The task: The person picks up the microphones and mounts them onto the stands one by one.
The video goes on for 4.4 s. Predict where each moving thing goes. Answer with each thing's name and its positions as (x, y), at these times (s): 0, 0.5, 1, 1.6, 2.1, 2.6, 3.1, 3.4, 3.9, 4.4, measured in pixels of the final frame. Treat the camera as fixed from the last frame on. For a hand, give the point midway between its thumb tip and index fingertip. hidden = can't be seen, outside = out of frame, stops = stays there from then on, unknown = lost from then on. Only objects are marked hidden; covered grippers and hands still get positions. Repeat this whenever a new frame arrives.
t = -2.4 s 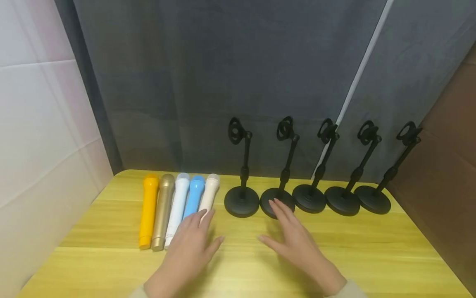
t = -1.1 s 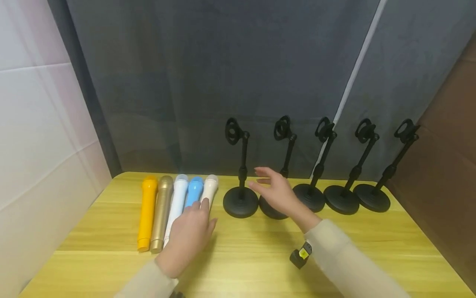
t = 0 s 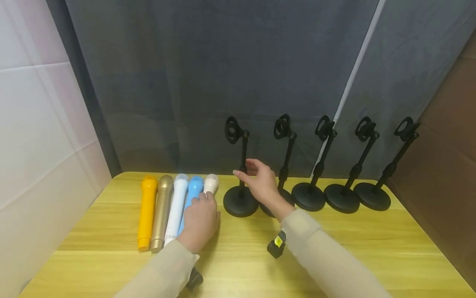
cream microphone: (210, 189) (210, 189) (211, 186) (209, 184) (211, 186) (211, 188) (216, 196) (216, 201) (223, 191) (230, 178)
black microphone stand: (243, 170) (243, 170) (243, 170) (243, 172) (245, 180) (250, 189) (251, 196) stops
left hand: (204, 207) (204, 201) (200, 202) (199, 202) (199, 202) (199, 201) (205, 207) (206, 203) (210, 182) (215, 175)
right hand: (230, 166) (228, 167) (227, 169) (226, 171) (228, 179) (232, 190) (236, 196) (234, 195) (236, 189) (233, 195)

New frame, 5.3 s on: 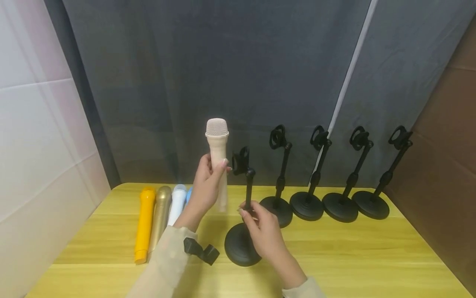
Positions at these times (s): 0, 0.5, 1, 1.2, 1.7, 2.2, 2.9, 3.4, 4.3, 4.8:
cream microphone: (219, 163) (220, 155) (232, 147) (232, 147) (235, 149) stops
left hand: (213, 157) (212, 143) (233, 145) (236, 147) (237, 150) (238, 150) stops

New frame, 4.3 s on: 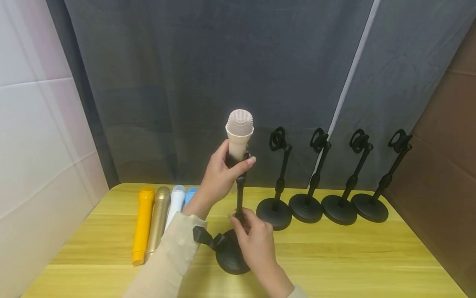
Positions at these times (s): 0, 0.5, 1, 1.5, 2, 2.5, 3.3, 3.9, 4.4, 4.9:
left hand: (239, 154) (239, 155) (240, 156) (243, 158) (234, 161) (225, 184) (233, 218) stops
right hand: (221, 215) (221, 215) (221, 217) (220, 218) (219, 229) (220, 235) (224, 241) stops

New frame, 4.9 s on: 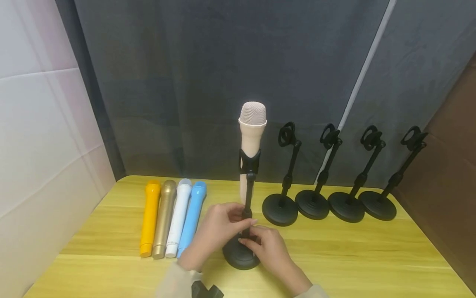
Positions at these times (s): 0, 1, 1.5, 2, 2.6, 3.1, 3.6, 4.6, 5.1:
cream microphone: (250, 154) (250, 154) (250, 154) (250, 154) (250, 159) (257, 182) (255, 182) (249, 183) (249, 183)

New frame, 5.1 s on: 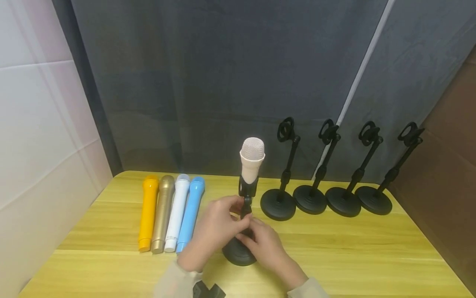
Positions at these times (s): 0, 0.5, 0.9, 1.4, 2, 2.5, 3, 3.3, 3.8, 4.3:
left hand: (238, 211) (236, 209) (237, 209) (240, 210) (240, 209) (239, 209) (240, 210) (240, 210) (239, 211) (237, 226)

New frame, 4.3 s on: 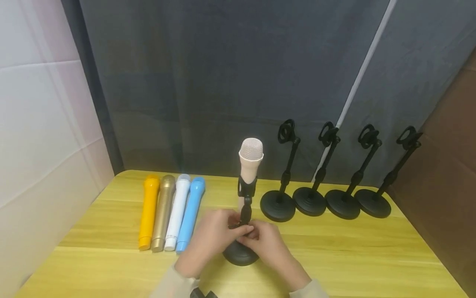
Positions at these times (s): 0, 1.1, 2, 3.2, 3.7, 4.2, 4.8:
cream microphone: (248, 179) (248, 178) (244, 166) (243, 146) (243, 142) stops
black microphone stand: (246, 216) (246, 215) (243, 199) (241, 176) (242, 171) stops
left hand: (237, 226) (231, 246) (228, 229) (228, 203) (227, 199) (226, 199) (220, 201)
right hand: (229, 233) (238, 250) (235, 232) (233, 205) stops

